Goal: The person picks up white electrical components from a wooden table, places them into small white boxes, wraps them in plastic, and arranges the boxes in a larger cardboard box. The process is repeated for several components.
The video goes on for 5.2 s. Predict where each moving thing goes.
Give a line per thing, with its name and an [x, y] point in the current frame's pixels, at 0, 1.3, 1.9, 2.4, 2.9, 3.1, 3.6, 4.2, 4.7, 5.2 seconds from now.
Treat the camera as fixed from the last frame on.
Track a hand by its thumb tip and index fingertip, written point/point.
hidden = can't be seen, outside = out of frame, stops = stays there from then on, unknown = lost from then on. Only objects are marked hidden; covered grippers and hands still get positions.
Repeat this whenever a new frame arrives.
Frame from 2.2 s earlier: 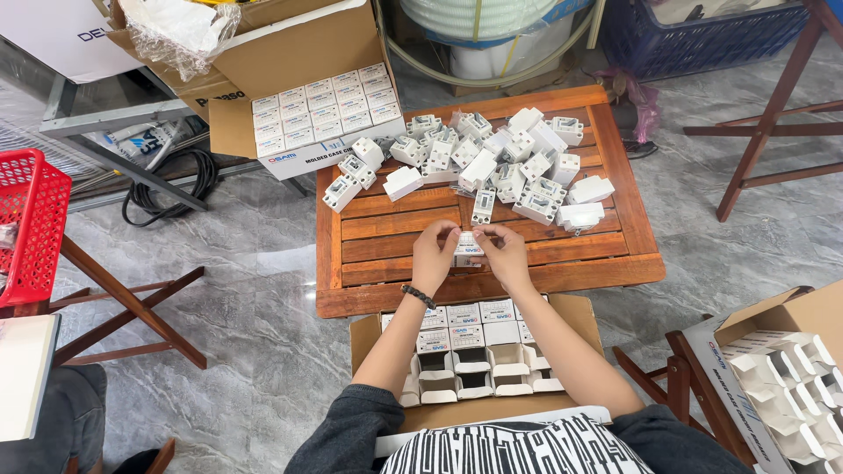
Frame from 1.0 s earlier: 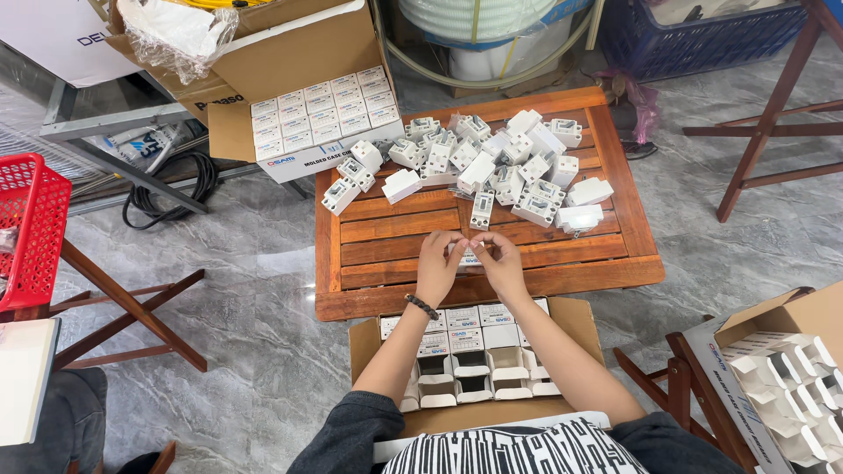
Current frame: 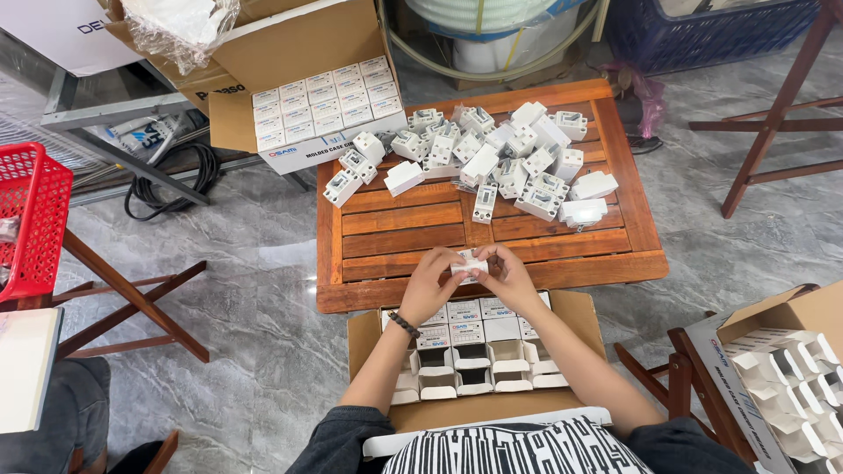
small white printed box: [469, 265] [471, 269] [412, 309] [394, 345] stops
left hand: [465, 273]/[464, 262] [473, 279]/[473, 254] [404, 330]/[397, 298] [385, 365]/[396, 335] [393, 344]/[403, 311] [392, 348]/[399, 315] [389, 348]/[398, 335] [402, 373]/[397, 372] [415, 401]/[393, 395] [398, 394]/[392, 396]
right hand: [469, 270]/[478, 258] [479, 258]/[476, 251] [468, 330]/[467, 293] [472, 368]/[466, 323] [473, 365]/[466, 320] [474, 364]/[466, 320] stops

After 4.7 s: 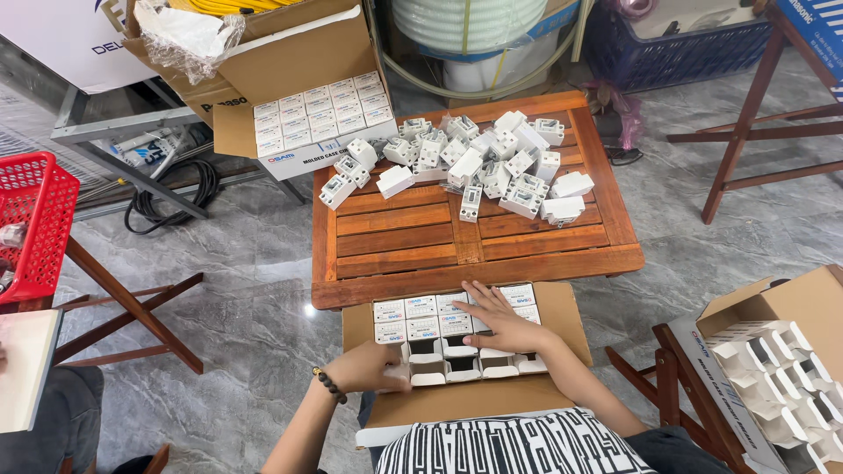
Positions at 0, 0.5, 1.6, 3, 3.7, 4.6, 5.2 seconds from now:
small white box with open flaps: [399, 353] [397, 354] [475, 242] [469, 243] [470, 245] [470, 245] hidden
white circuit breaker: [395, 180] [395, 180] [395, 180] [395, 180] [395, 180] [429, 184] [458, 239]
left hand: [408, 384]/[386, 380] [391, 377]/[385, 380] [478, 257]/[476, 252] [404, 404]/[389, 402] [402, 256]/[398, 245] [414, 206]/[404, 187] [464, 257]/[446, 206]
right hand: [466, 342]/[452, 303] [466, 342]/[452, 303] [465, 273]/[477, 207] [491, 259]/[465, 220] [478, 270]/[487, 211] [479, 213]/[492, 175] [457, 260]/[464, 222]

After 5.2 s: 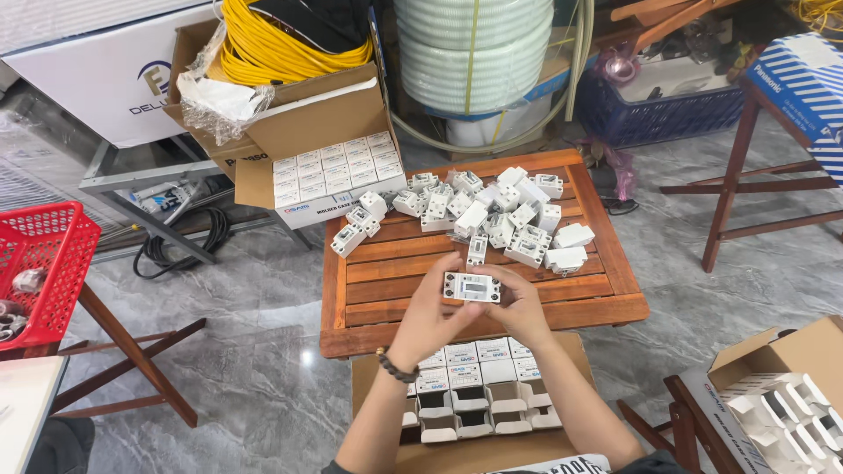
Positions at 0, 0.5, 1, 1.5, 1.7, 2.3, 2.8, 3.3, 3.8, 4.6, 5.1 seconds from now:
white circuit breaker: [472, 287] [471, 297] [481, 291] [487, 296] [474, 297] [459, 301] [484, 298] [485, 298] [477, 299] [463, 299] [461, 299]
left hand: [479, 305]/[460, 256] [464, 288]/[467, 274] [475, 311]/[475, 274] [479, 311]/[483, 277] [465, 313]/[471, 276] [453, 290]/[456, 283] [451, 297]/[482, 278] [494, 337]/[478, 274] [478, 316]/[465, 285] [474, 310]/[461, 281] [473, 314]/[468, 284]
right hand: [470, 308]/[476, 270] [464, 311]/[469, 279] [464, 299]/[474, 269] [491, 287]/[484, 273] [461, 344]/[472, 270] [449, 328]/[452, 277] [462, 300]/[476, 272] [497, 287]/[486, 271] [496, 284]/[485, 280] [458, 320]/[475, 278] [458, 316]/[470, 278]

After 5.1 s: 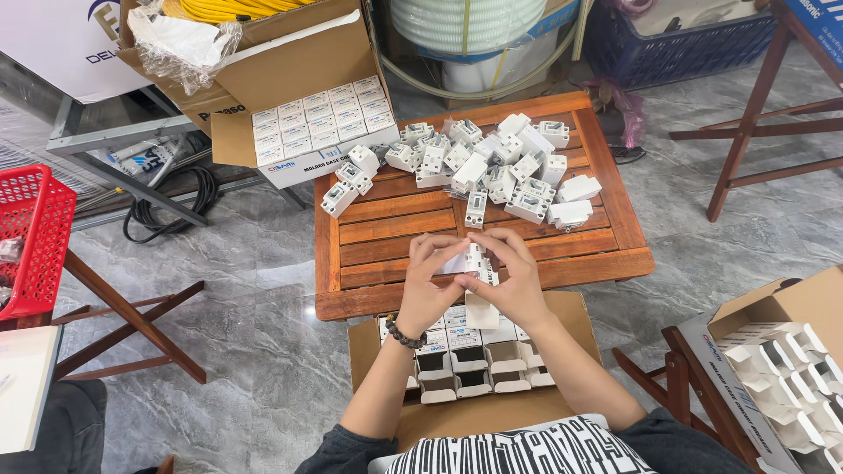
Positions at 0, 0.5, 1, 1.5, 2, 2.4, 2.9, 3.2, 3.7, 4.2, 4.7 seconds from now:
white circuit breaker: [462, 259] [463, 254] [465, 248] [457, 253] [461, 251] [460, 255] [463, 260] [462, 262] [479, 261] [493, 267] [469, 248]
left hand: [475, 274]/[469, 242] [472, 273]/[447, 226] [471, 270]/[443, 223] [463, 269]/[443, 239] [465, 269]/[449, 235] [469, 273]/[447, 230] [485, 274]/[454, 229] [475, 261]/[458, 245] [450, 273]/[473, 246] [508, 294]/[492, 237] [466, 268]/[452, 227]
right hand: [459, 277]/[472, 236] [477, 258]/[482, 235] [484, 253]/[483, 230] [477, 256]/[469, 231] [496, 249]/[482, 233] [488, 250]/[477, 228] [485, 249]/[471, 232] [482, 251]/[467, 235] [482, 254]/[478, 228] [498, 247]/[488, 243] [532, 240]/[489, 214]

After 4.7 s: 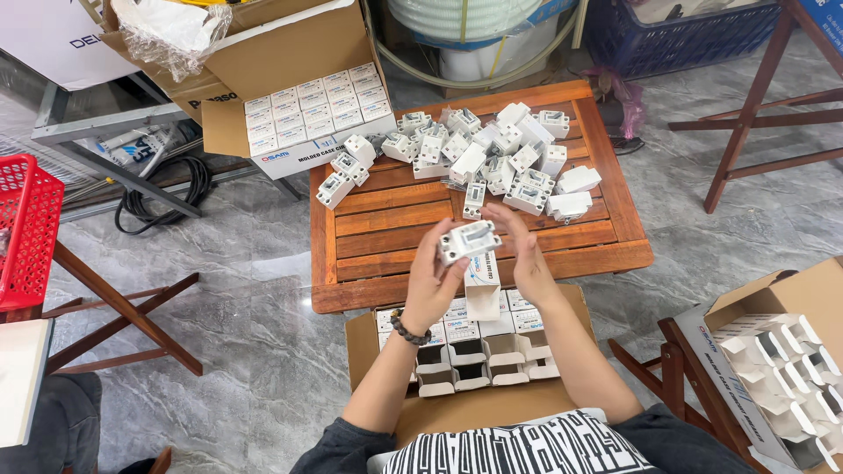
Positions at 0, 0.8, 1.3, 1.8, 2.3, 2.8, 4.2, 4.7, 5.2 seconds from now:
small white box with open flaps: [481, 282] [480, 283] [478, 286] [481, 287] [478, 272] [478, 258] [472, 267] [473, 267] [466, 264]
white circuit breaker: [469, 241] [458, 237] [467, 247] [480, 258] [457, 245] [453, 244] [461, 256] [461, 254] [455, 252]
left hand: [466, 261]/[451, 219] [455, 257]/[435, 219] [460, 263]/[446, 226] [471, 265]/[470, 235] [453, 254]/[445, 225] [458, 258]/[440, 233] [462, 267]/[463, 246] [464, 266]/[465, 249] [465, 264]/[466, 257]
right hand: [534, 234]/[489, 206] [482, 301]/[470, 279] [473, 275]/[472, 255] [478, 269]/[471, 251] [480, 259]/[475, 242] [496, 239]/[474, 239] [475, 269]/[471, 240] stops

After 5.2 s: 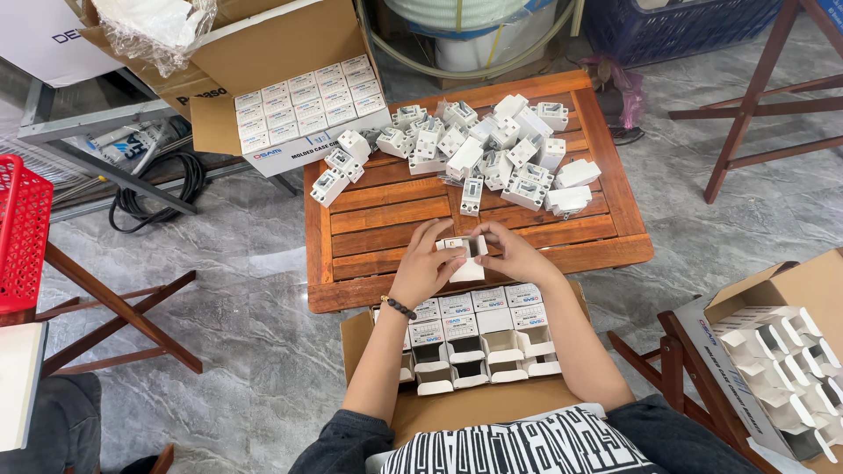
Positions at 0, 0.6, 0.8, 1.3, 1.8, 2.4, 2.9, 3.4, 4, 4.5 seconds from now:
small clear plastic bag of screws: [450, 182] [442, 171] [441, 169] [436, 173] [467, 225] [446, 249] [460, 255] [461, 250] [456, 252] [456, 258]
left hand: [463, 258]/[464, 251] [457, 258]/[462, 244] [456, 258]/[461, 244] [458, 258]/[463, 244] [421, 229]/[452, 235] [442, 241]/[436, 237] [462, 261]/[460, 245] [461, 258]/[460, 245] [440, 243]/[441, 238] [451, 251]/[449, 245]
right hand: [473, 261]/[471, 237] [443, 197]/[442, 198] [444, 188]/[443, 191] [436, 191]/[434, 191] [473, 219]/[479, 204] [452, 262]/[452, 235] [459, 259]/[459, 234] [468, 257]/[480, 216] [458, 265]/[455, 254] [459, 266]/[458, 246]

